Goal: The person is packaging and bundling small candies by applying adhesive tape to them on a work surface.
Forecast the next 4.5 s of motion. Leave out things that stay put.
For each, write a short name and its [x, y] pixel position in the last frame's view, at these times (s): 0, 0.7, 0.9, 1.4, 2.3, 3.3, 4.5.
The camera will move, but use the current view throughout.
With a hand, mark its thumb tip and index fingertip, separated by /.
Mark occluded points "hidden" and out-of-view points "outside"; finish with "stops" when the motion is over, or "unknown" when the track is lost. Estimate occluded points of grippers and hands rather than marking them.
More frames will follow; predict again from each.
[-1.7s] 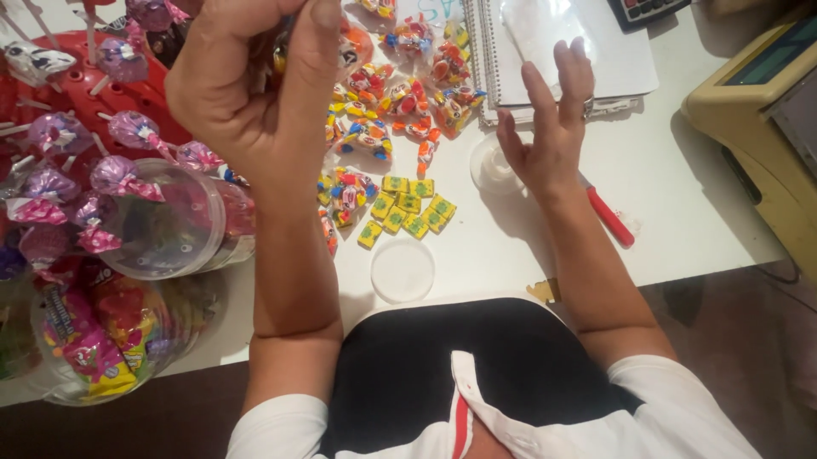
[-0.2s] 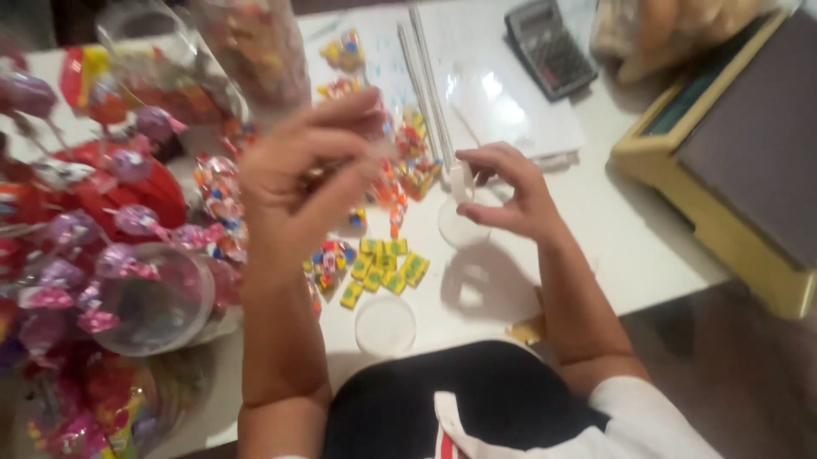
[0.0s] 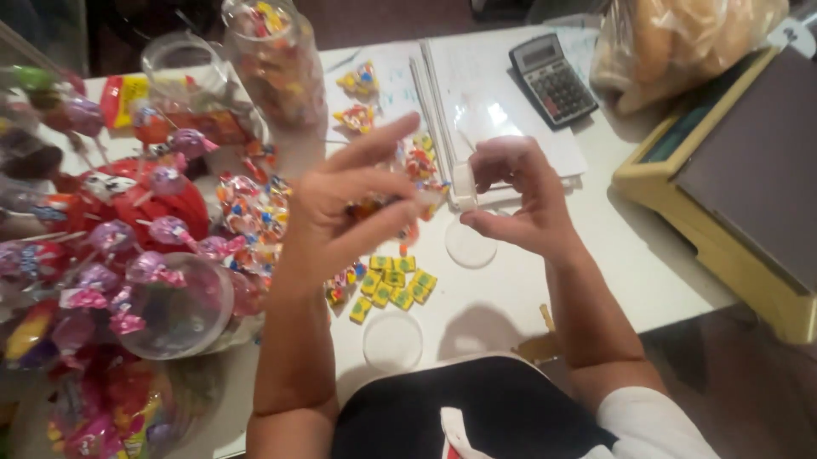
roll of clear adhesive tape: [463, 185] [487, 133] [495, 115] [487, 125] [474, 134] [489, 121] [446, 139]
left hand: [417, 205]/[427, 205] [457, 226]/[459, 218] [462, 230]/[466, 223] [457, 217]/[465, 196] [437, 212]/[444, 190] [445, 202]/[453, 187] [355, 169]/[375, 181]
right hand: [463, 217]/[477, 160] [475, 170]/[484, 145] [482, 151]/[487, 140] [485, 176]/[486, 147] [465, 184]/[475, 156] [482, 160]/[495, 142] [446, 174]/[450, 148]

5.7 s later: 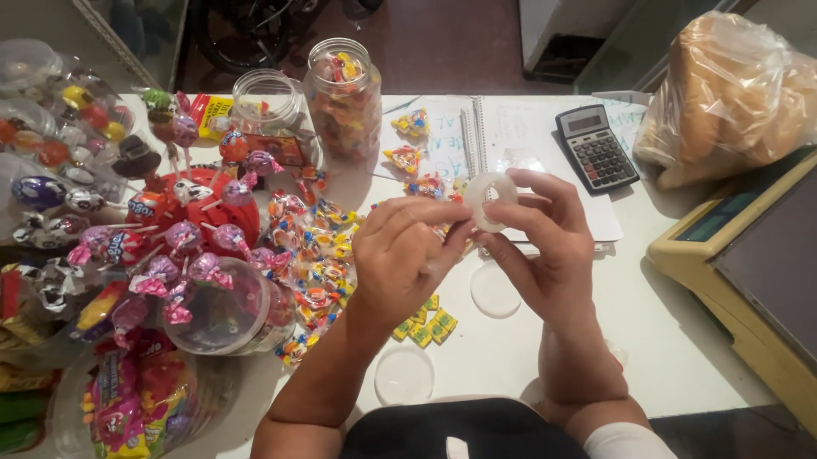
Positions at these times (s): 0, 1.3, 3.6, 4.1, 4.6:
left hand: [474, 225]/[445, 254] [428, 242]/[391, 288] [439, 243]/[402, 290] [441, 236]/[401, 282] [438, 237]/[401, 282]

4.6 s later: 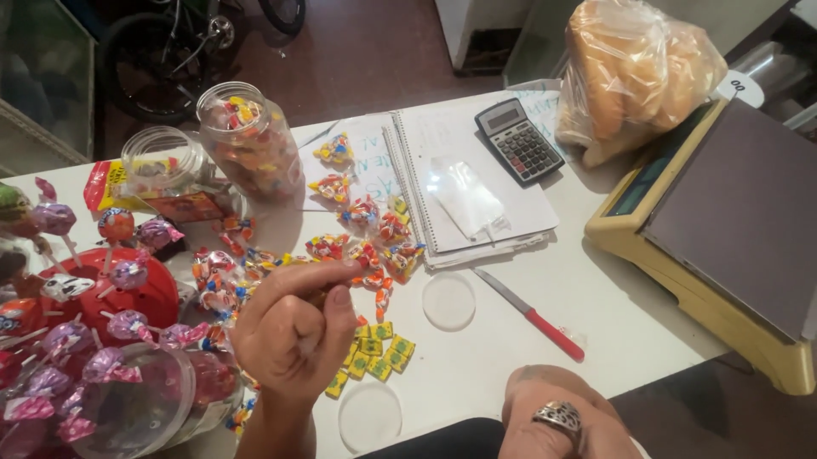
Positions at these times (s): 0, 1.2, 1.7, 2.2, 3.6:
left hand: [337, 286]/[306, 343] [332, 280]/[299, 338] [342, 292]/[309, 351] [328, 283]/[297, 338] [358, 273]/[309, 330]
right hand: [409, 413]/[410, 434] [421, 160]/[426, 189] unknown

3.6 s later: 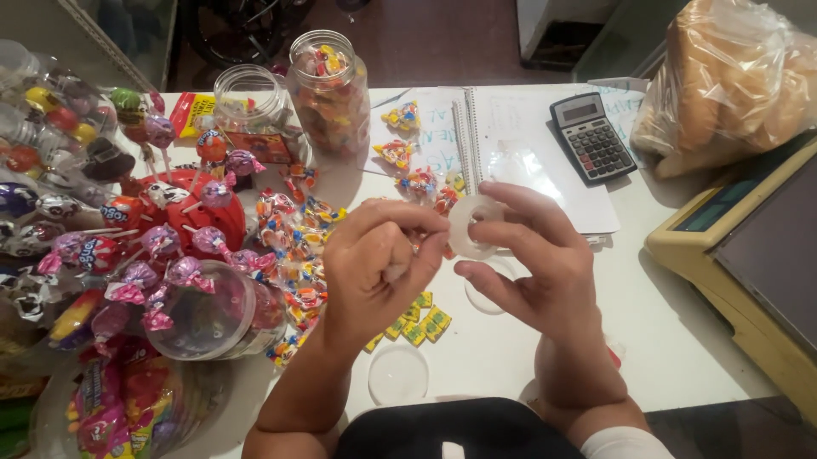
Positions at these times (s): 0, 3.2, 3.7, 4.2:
roll of clear adhesive tape: [476, 227] [584, 150] [529, 169] hidden
small clear bag of wrapped candies: [416, 237] hidden [406, 218] [411, 212]
left hand: [442, 232]/[389, 275] [425, 403]/[376, 402] [430, 200]/[383, 244] [431, 186]/[403, 230]
right hand: [459, 266]/[474, 234] [566, 198]/[591, 181] [520, 185]/[526, 175] [445, 212]/[456, 169]

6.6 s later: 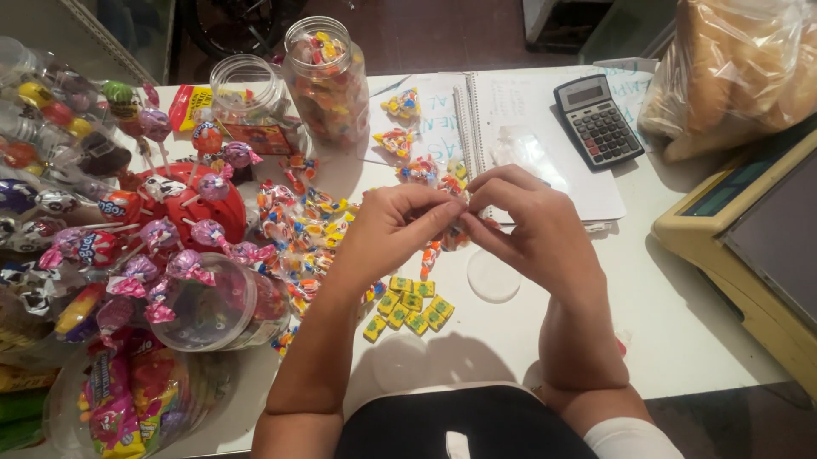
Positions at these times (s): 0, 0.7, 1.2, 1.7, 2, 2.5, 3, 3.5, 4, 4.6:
small clear bag of wrapped candies: [449, 222] [449, 230] [464, 245] [467, 231] [460, 232] [449, 227] [445, 218] [448, 221] [453, 222] [456, 220]
left hand: [459, 209]/[467, 208] [444, 218]/[460, 209] [444, 206]/[456, 185] [461, 209]/[466, 184] [462, 210]/[466, 181] [457, 202]/[470, 187] [464, 206]/[465, 181] [458, 212]/[470, 197] [459, 205]/[459, 184] [449, 195]/[463, 179]
right hand: [463, 220]/[464, 215] [465, 224]/[463, 218] [471, 225]/[464, 219] [478, 207]/[474, 202] [483, 206]/[473, 203] [476, 201]/[467, 194] [473, 195]/[463, 193] [479, 203]/[469, 182] [470, 214]/[468, 196] [469, 195]/[463, 191]

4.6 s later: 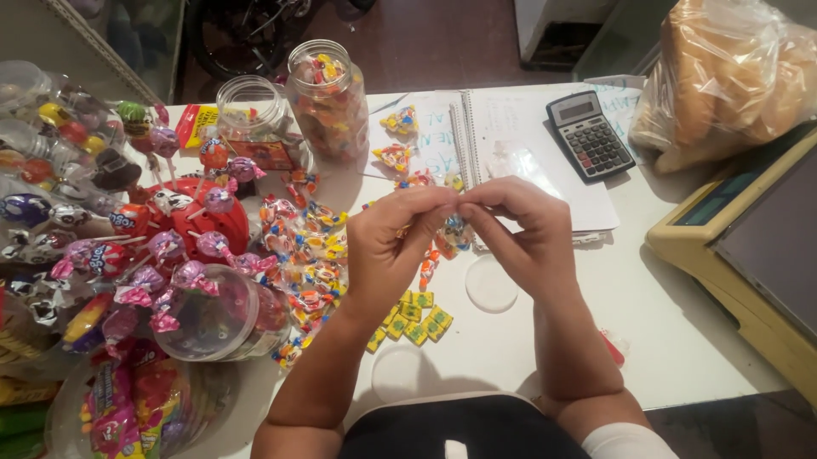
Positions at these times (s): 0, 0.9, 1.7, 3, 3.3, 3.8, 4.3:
small clear bag of wrapped candies: [451, 232] [450, 231] [441, 232] [459, 223] [466, 233] [439, 181] [450, 179]
left hand: [443, 208]/[456, 193] [433, 201]/[445, 191] [445, 215]/[446, 197] [453, 228]/[460, 197] [448, 228]/[461, 203] [443, 209]/[425, 158] [442, 201]/[437, 166]
right hand: [462, 208]/[457, 204] [454, 203]/[468, 204] [444, 205]/[451, 200] [466, 205]/[459, 198] [487, 198]/[461, 193] [441, 201]/[459, 165] [450, 196]/[463, 161]

